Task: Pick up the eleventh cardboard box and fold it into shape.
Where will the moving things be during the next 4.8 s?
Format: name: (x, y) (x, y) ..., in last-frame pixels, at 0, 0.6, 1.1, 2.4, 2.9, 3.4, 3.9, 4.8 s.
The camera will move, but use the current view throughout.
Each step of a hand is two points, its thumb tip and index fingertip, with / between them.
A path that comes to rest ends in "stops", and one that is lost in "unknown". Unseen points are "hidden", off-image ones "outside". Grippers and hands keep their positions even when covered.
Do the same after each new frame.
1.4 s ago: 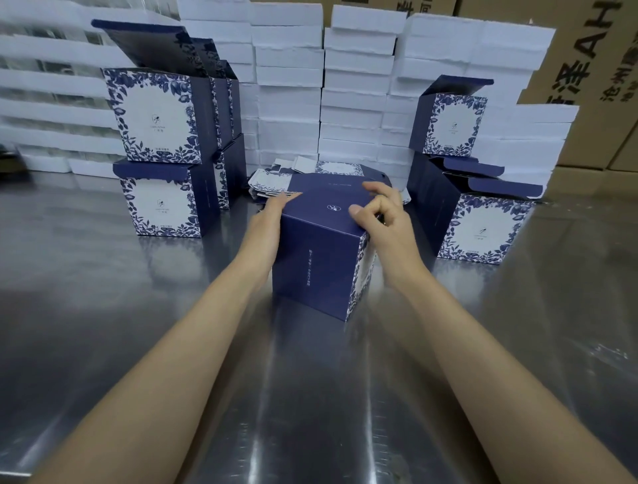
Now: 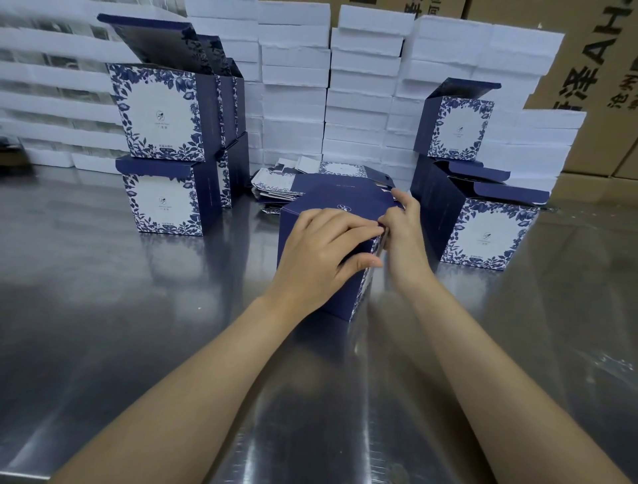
navy floral cardboard box: (332, 250) (335, 251) (339, 249) (340, 242) (338, 240) (346, 242) (352, 249) (349, 252)
left hand: (383, 251)/(375, 226) (395, 254)/(385, 231) (404, 255)/(393, 233) (321, 196)/(325, 187) (333, 210)/(327, 196) (328, 208)/(329, 202) (330, 203)/(334, 205) (332, 189)/(333, 193)
right hand: (382, 216)/(383, 190) (398, 211)/(389, 194) (406, 209)/(390, 197) (390, 231)/(382, 223) (370, 223)/(365, 212) (379, 210)/(370, 210) (388, 195)/(378, 203) (392, 186)/(394, 184)

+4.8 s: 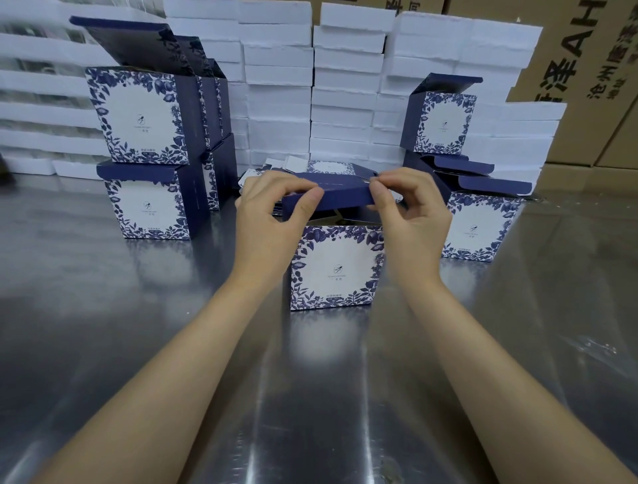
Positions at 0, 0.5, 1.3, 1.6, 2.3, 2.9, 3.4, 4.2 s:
navy floral cardboard box: (336, 250) (338, 252) (329, 238) (330, 239) (328, 241) (326, 242) (323, 241) (322, 227)
left hand: (316, 187)/(318, 192) (333, 199)/(323, 180) (313, 213)/(318, 192) (313, 216)/(323, 206) (327, 213)/(333, 213) (322, 204)/(326, 215) (291, 198)/(310, 204) (304, 239)/(271, 191)
right hand: (376, 183)/(377, 180) (388, 181)/(399, 172) (349, 224)/(352, 203) (359, 219)/(364, 199) (348, 211)/(341, 214) (350, 209)/(342, 215) (365, 212)/(353, 211) (386, 214)/(392, 201)

